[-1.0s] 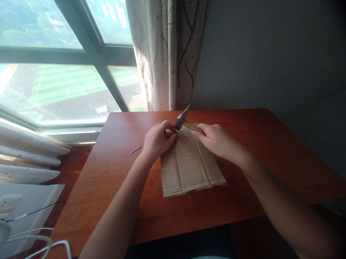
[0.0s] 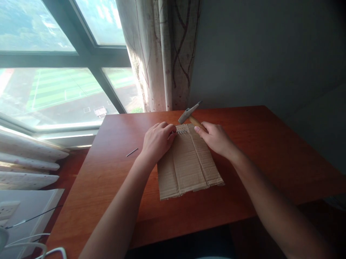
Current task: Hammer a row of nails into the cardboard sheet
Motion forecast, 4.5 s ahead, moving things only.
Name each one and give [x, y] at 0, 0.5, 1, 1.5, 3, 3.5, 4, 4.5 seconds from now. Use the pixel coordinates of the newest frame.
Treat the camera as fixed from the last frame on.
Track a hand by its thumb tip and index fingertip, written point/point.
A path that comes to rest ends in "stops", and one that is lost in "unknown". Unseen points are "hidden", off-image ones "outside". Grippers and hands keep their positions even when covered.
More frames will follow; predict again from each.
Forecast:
hammer with wooden handle: [197, 124] [218, 102] [229, 100] [236, 105] [249, 110] [248, 110] [248, 110] [210, 119]
small steel nail: [132, 153] [132, 153] [132, 153] [132, 153] [170, 130] stops
right hand: [196, 128]/[204, 135] [211, 106]/[208, 118] [221, 102]/[221, 116] [227, 108]/[227, 124] [236, 112]/[235, 129] [236, 112]/[234, 129] [236, 113]/[235, 130] [206, 121]/[213, 129]

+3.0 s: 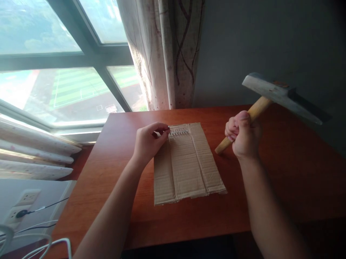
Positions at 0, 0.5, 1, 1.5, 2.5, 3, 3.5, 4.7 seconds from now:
hammer with wooden handle: [258, 109] [256, 110] [255, 109] [210, 119] [171, 125] [174, 126] [176, 128] [175, 131]
right hand: [243, 111]/[241, 131] [242, 112]/[240, 130] [242, 112]/[241, 132] [208, 121]/[216, 129] [186, 128]/[200, 137] [186, 131]/[199, 139] [187, 131]/[198, 140] [186, 134]/[196, 142]

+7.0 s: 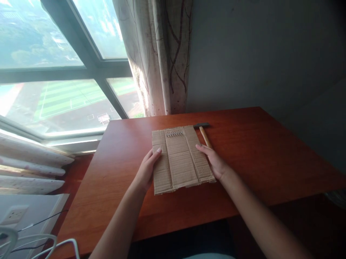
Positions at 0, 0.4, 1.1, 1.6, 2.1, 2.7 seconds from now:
brown cardboard sheet: [180, 158] [196, 153] [231, 136] [233, 131] stops
left hand: [162, 150]/[166, 146] [180, 146]/[181, 143] [218, 130]/[217, 128] [220, 125]/[217, 124] [182, 140]/[182, 146] [179, 151]/[181, 154]
right hand: [195, 147]/[192, 149] [210, 144]/[206, 145] [242, 133]/[235, 134] [246, 126]/[241, 128] [224, 133]/[218, 143] [177, 141]/[181, 148]

